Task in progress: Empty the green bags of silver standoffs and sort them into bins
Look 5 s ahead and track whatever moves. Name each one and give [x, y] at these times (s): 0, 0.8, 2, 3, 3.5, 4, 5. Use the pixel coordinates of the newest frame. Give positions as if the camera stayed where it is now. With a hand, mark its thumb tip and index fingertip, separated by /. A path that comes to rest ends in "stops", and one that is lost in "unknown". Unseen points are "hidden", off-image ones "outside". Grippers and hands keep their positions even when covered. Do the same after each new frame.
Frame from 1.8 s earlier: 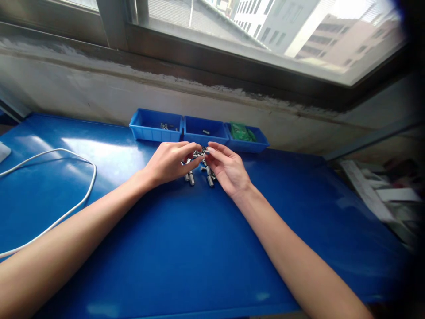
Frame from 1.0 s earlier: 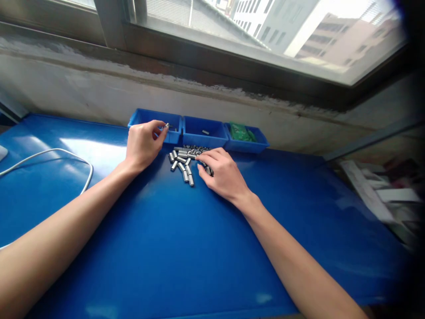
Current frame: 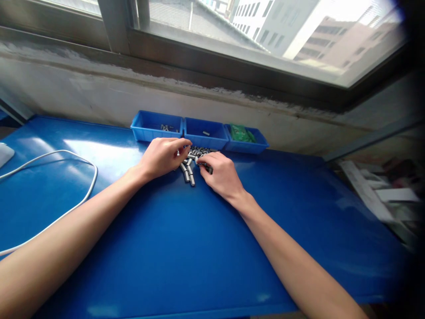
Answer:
silver standoff: [197, 160] [210, 149] [169, 130] hidden hidden hidden hidden
left hand: [185, 149]/[190, 147] [197, 155]/[200, 151] [170, 129]/[170, 130] [185, 143]/[185, 143] [186, 143]/[187, 144] [200, 158]/[201, 152] [199, 158]/[201, 158]
right hand: [203, 165]/[195, 164] [213, 147]/[215, 145] [202, 167]/[199, 166] [203, 167]/[197, 164] [204, 163]/[199, 161] [211, 150]/[216, 146] [203, 154]/[209, 151]

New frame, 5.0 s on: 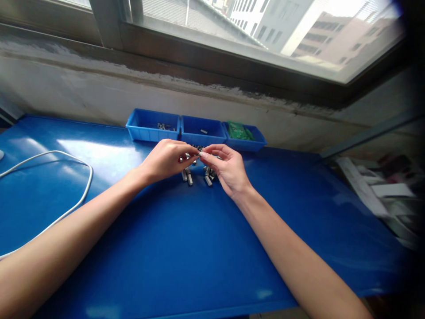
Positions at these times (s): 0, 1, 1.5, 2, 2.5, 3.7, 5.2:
silver standoff: [200, 153] [174, 130] hidden hidden hidden hidden hidden
silver standoff: hidden hidden hidden hidden [202, 163] [185, 133] hidden
left hand: [198, 156]/[199, 156] [175, 134]/[175, 137] [185, 144]/[184, 147] [189, 150]/[188, 152] [190, 150]/[189, 152] [189, 135]/[186, 135] [207, 178]/[216, 177]
right hand: [201, 153]/[207, 150] [195, 167]/[193, 166] [202, 168]/[202, 161] [205, 167]/[201, 167] [205, 163]/[201, 161] [210, 151]/[210, 147] [228, 185]/[220, 182]

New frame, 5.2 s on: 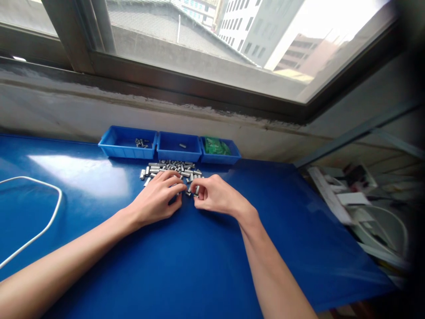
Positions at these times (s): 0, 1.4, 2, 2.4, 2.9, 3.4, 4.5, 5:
silver standoff: [189, 192] [183, 181] [139, 143] hidden hidden hidden hidden hidden
silver standoff: hidden hidden hidden [184, 186] [187, 174] [183, 176] hidden hidden
left hand: [179, 194]/[188, 192] [182, 185]/[182, 181] [145, 144]/[138, 139] [176, 177]/[179, 174] [180, 182]/[186, 178] [180, 181]/[181, 179] [159, 167]/[165, 164] [162, 173]/[168, 170]
right hand: [200, 200]/[193, 197] [183, 183]/[186, 180] [191, 196]/[188, 196] [187, 189]/[186, 188] [184, 180]/[191, 177] [182, 178]/[189, 178] [172, 187]/[165, 186] [173, 182]/[171, 179]

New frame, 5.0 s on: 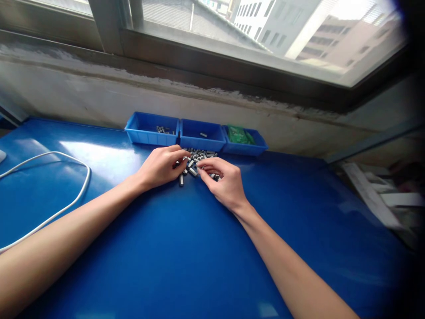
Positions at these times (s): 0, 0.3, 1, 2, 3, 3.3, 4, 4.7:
silver standoff: hidden hidden [193, 173] [200, 159] hidden hidden hidden hidden
silver standoff: hidden hidden hidden hidden hidden hidden [195, 172] [200, 154]
left hand: [185, 161]/[191, 158] [183, 157]/[189, 155] [178, 155]/[179, 154] [184, 159]/[189, 155] [178, 151]/[182, 150] [178, 153]/[182, 151] [179, 153]/[183, 152] [182, 156]/[187, 154]
right hand: [199, 170]/[197, 167] [212, 144]/[214, 141] [198, 176]/[198, 174] [201, 168]/[199, 159] [184, 191]/[193, 184] [190, 183]/[193, 181] [201, 181]/[196, 180] [203, 159]/[201, 154]

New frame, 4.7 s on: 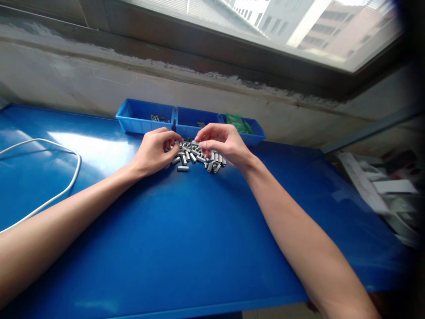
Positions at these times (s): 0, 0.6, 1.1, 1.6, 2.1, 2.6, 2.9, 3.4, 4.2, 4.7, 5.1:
silver standoff: [183, 168] [183, 168] [189, 169] [194, 169] [199, 142] hidden hidden hidden hidden hidden hidden
silver standoff: hidden hidden hidden hidden hidden hidden hidden hidden [190, 152] [208, 121] hidden
left hand: [178, 144]/[183, 143] [177, 143]/[182, 142] [171, 140]/[179, 139] [173, 142]/[180, 141] [177, 143]/[182, 141] [175, 145]/[183, 142] [170, 142]/[179, 140] [171, 145]/[180, 142] [174, 145]/[182, 142] [171, 140]/[179, 138] [168, 137]/[176, 137]
right hand: [200, 146]/[198, 142] [193, 138]/[193, 135] [185, 164]/[181, 164] [201, 172]/[194, 173] [201, 141]/[196, 137] [207, 124]/[210, 125] [177, 172]/[176, 164] [187, 164]/[185, 163] [190, 157]/[192, 155] [208, 120]/[213, 125] [184, 150]/[184, 150]

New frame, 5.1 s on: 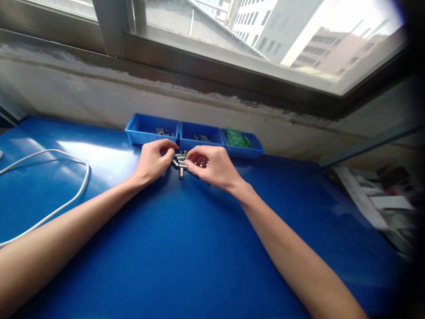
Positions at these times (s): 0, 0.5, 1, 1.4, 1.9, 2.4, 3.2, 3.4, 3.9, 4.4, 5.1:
silver standoff: [181, 173] [188, 167] [196, 161] [202, 144] hidden hidden hidden hidden hidden hidden hidden
left hand: [172, 150]/[179, 150] [177, 156]/[183, 152] [179, 156]/[184, 153] [180, 155]/[184, 153] [178, 153]/[183, 151] [172, 151]/[181, 144] [176, 153]/[182, 147] [177, 153]/[183, 149] [169, 150]/[180, 149] [170, 150]/[180, 150] [183, 160]/[187, 154]
right hand: [187, 163]/[188, 162] [189, 175]/[185, 177] [196, 170]/[199, 161] [202, 149]/[208, 146] [187, 162]/[188, 158] [184, 174]/[179, 175] [201, 145]/[204, 144] [211, 142]/[208, 139] [184, 172]/[180, 170] [192, 169]/[182, 167] [201, 145]/[200, 144]

